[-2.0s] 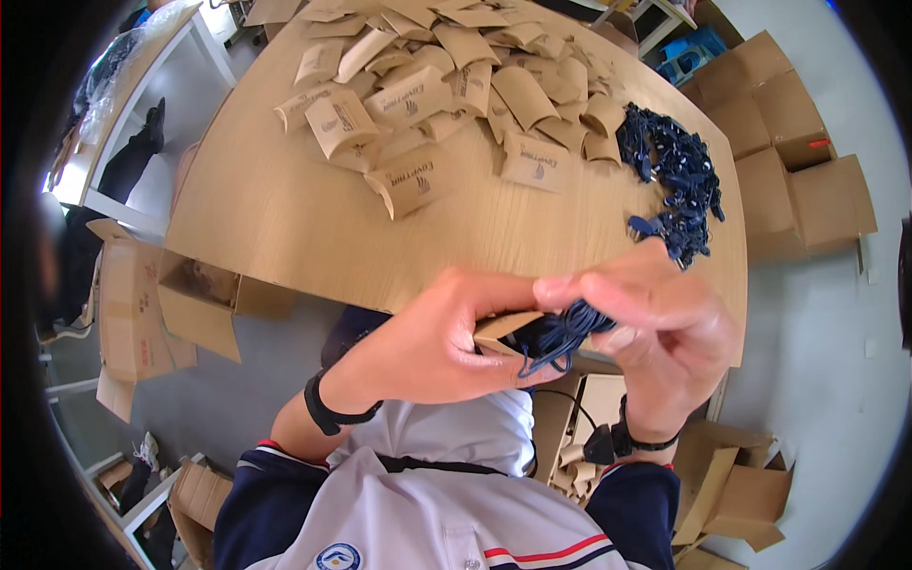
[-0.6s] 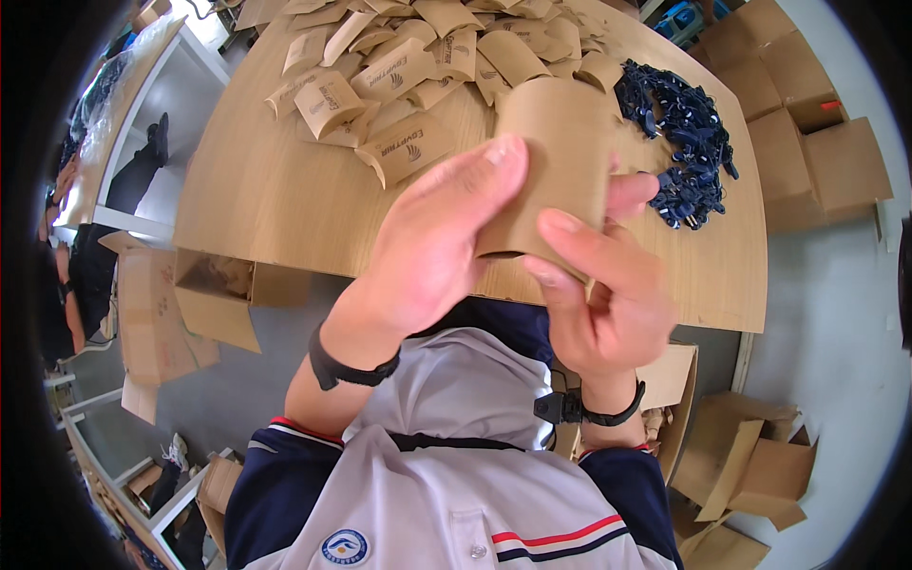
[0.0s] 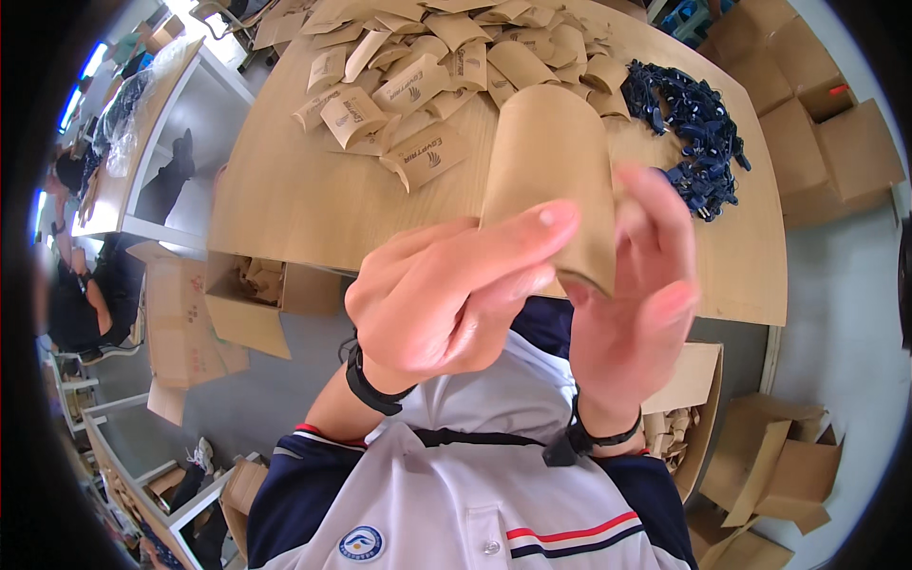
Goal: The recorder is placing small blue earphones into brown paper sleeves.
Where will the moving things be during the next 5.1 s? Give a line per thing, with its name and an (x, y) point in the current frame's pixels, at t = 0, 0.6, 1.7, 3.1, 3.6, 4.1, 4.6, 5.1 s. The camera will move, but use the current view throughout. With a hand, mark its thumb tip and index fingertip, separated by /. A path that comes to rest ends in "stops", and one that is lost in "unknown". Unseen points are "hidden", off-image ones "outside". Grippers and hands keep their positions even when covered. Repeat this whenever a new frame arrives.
brown paper sleeve: (549, 178) (584, 286) (626, 234) (605, 175) (627, 317) (559, 392) (617, 373) hidden
left hand: (531, 244)/(550, 202) (554, 319)/(535, 267) (586, 272)/(607, 274) (586, 235)/(597, 196) (595, 285)/(612, 273) (584, 375)/(599, 373) (594, 373)/(642, 332) (525, 308)/(537, 203)
right hand: (667, 249)/(607, 194) (536, 325)/(506, 293) (591, 259)/(599, 189) (595, 256)/(634, 230) (571, 275)/(589, 228) (564, 434)/(517, 371) (646, 388)/(568, 300) (675, 442)/(701, 434)

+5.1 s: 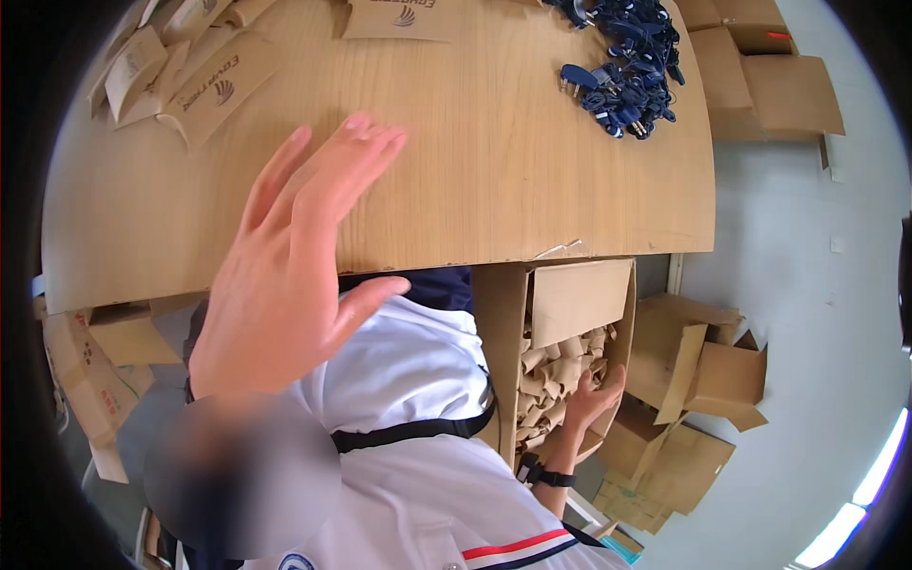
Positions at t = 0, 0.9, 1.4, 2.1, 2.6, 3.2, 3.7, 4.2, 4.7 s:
brown paper sleeve: (218, 90) (218, 90) (218, 90) (209, 127) (381, 222) (365, 212) (347, 260) (328, 247) (347, 236)
blue coiled earphones: hidden (756, 69) (796, 11) hidden hidden hidden hidden (274, 197) hidden
left hand: (399, 289)/(397, 128) (686, 151)/(711, 10) (779, 52)/(755, 34) (197, 158)/(193, 102) (400, 265)/(469, 164) (482, 277)/(459, 180) (456, 323)/(454, 198) (452, 287)/(458, 192) (408, 269)/(405, 233)
right hand: (601, 373)/(628, 366) (833, 78)/(833, 70) unknown

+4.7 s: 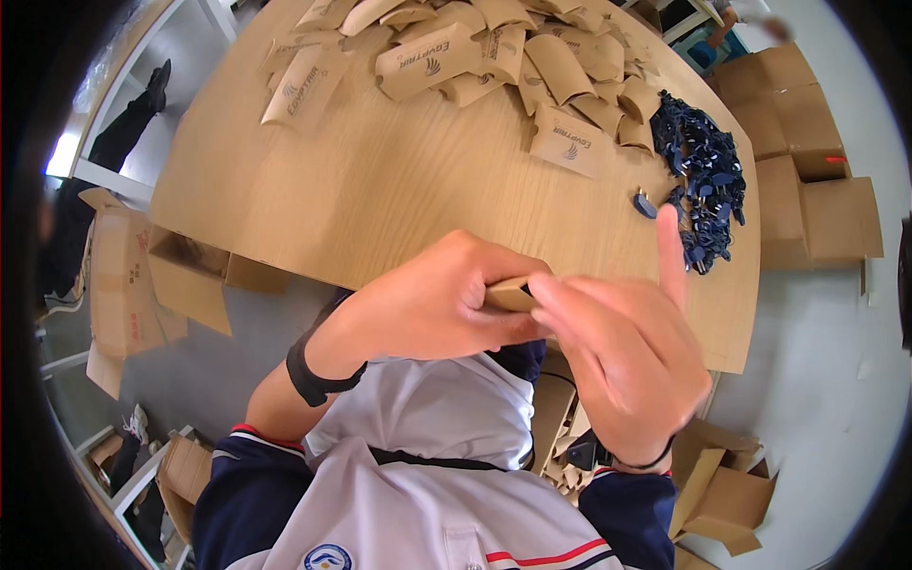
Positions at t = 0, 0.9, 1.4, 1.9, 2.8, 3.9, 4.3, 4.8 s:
brown paper sleeve: (513, 295) (689, 265) (736, 357) (690, 339) (673, 392) (621, 331) (657, 360) (657, 314)
left hand: (549, 329)/(547, 305) (621, 219)/(645, 199) (636, 333)/(668, 279) (556, 370)/(616, 370) (637, 362)/(655, 234) (557, 325)/(648, 252) (608, 318)/(608, 307) (601, 300)/(606, 280)
right hand: (555, 310)/(552, 285) (591, 311)/(645, 266) (721, 347)/(711, 301) (681, 299)/(590, 263) (559, 346)/(613, 297) (597, 337)/(618, 313) (612, 348)/(665, 337) (629, 330)/(671, 309)

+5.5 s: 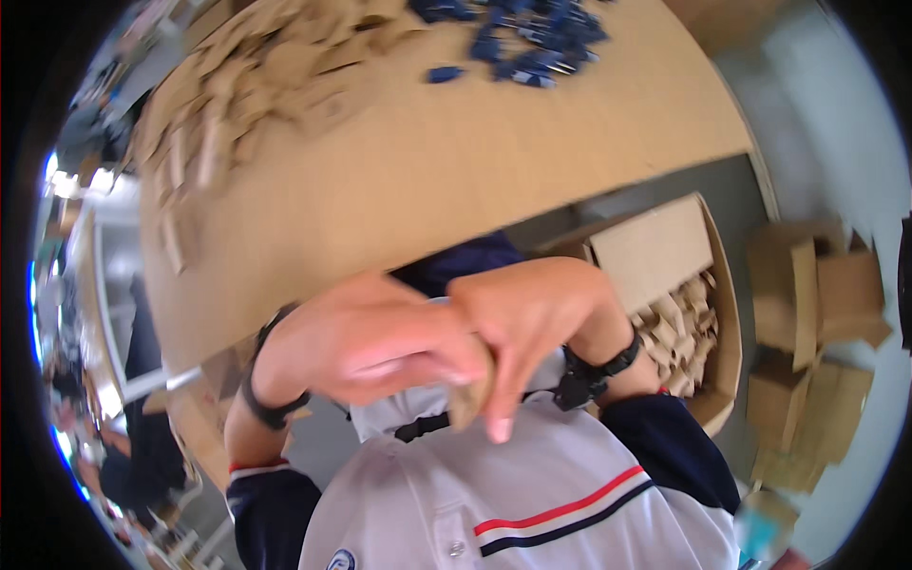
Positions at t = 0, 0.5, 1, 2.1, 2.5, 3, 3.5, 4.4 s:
brown paper sleeve: (472, 385) (458, 284) hidden hidden hidden hidden hidden hidden
brown paper sleeve: hidden hidden hidden hidden hidden (639, 375) (646, 308) (432, 320)
left hand: (454, 372)/(458, 361) (488, 385)/(301, 304) (544, 446)/(549, 410) (394, 287)/(363, 328) (373, 285)/(344, 320) (404, 274)/(368, 310) (553, 340)/(569, 297) (430, 319)/(438, 309)
right hand: (491, 427)/(485, 392) (438, 377)/(407, 290) (695, 336)/(725, 337) (643, 369)/(650, 371) (633, 368)/(648, 369) (632, 387)/(655, 364) (644, 323)/(623, 296) (466, 307)/(465, 297)

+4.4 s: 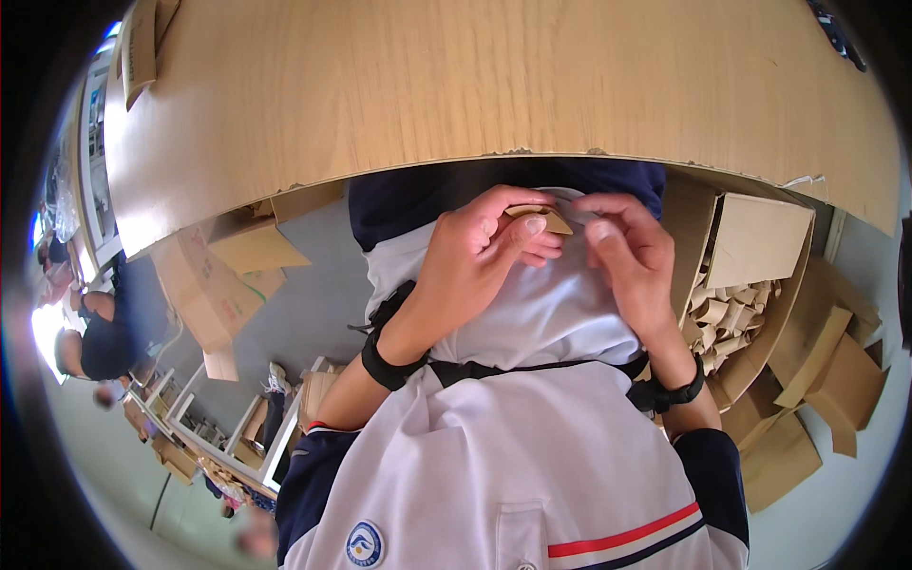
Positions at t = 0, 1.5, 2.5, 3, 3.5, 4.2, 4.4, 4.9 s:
brown paper sleeve: (539, 219) (624, 271) (622, 365) (618, 319) (627, 297) (597, 315) (671, 270) (656, 258)
blue coiled earphones: hidden hidden hidden hidden hidden hidden outside (705, 318)
left hand: (540, 219)/(549, 206) (587, 348)/(580, 327) (559, 363)/(572, 392) (568, 384)/(572, 366) (612, 382)/(628, 357) (587, 454)/(540, 392) (586, 534)/(496, 473) unknown
right hand: (593, 221)/(589, 202) (563, 310)/(571, 279) (602, 422)/(569, 376) (598, 345)/(617, 278) (615, 339)/(675, 258) (580, 411)/(585, 293) (624, 436)/(620, 307) (698, 368)/(610, 306)

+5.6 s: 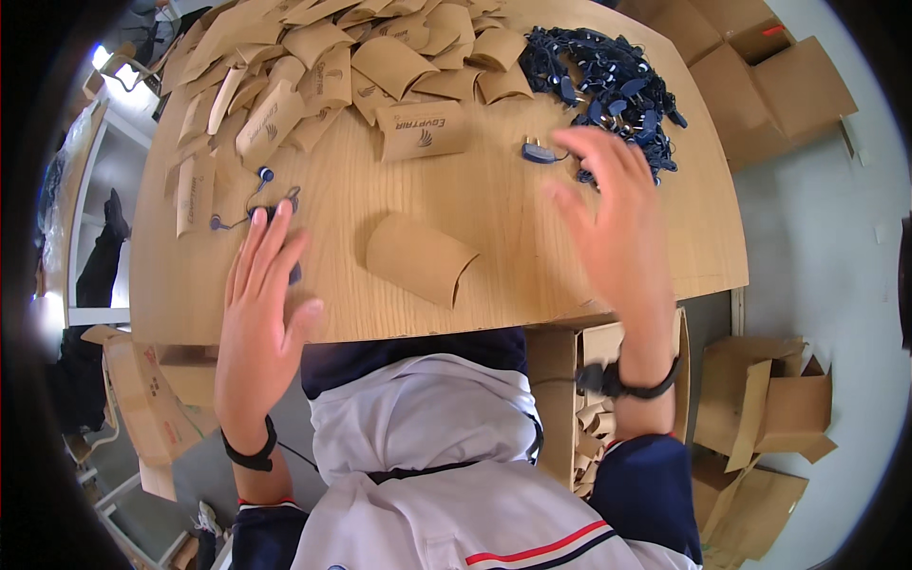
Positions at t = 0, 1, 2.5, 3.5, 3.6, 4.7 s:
brown paper sleeve: (420, 259) (420, 259) hidden (408, 235) (402, 238) (423, 356)
blue coiled earphones: hidden (539, 303) (504, 272) (616, 210) (619, 210) (374, 369)
left hand: (307, 305)/(300, 236) (556, 326)/(550, 239) (470, 300)/(470, 252) (398, 267)/(389, 237) (383, 264)/(378, 233) (479, 398)/(491, 321)
right hand: (549, 194)/(569, 131) (771, 288)/(761, 220) (520, 282)/(546, 236) (652, 220)/(712, 140) (655, 225)/(717, 140) (440, 360)/(393, 365)

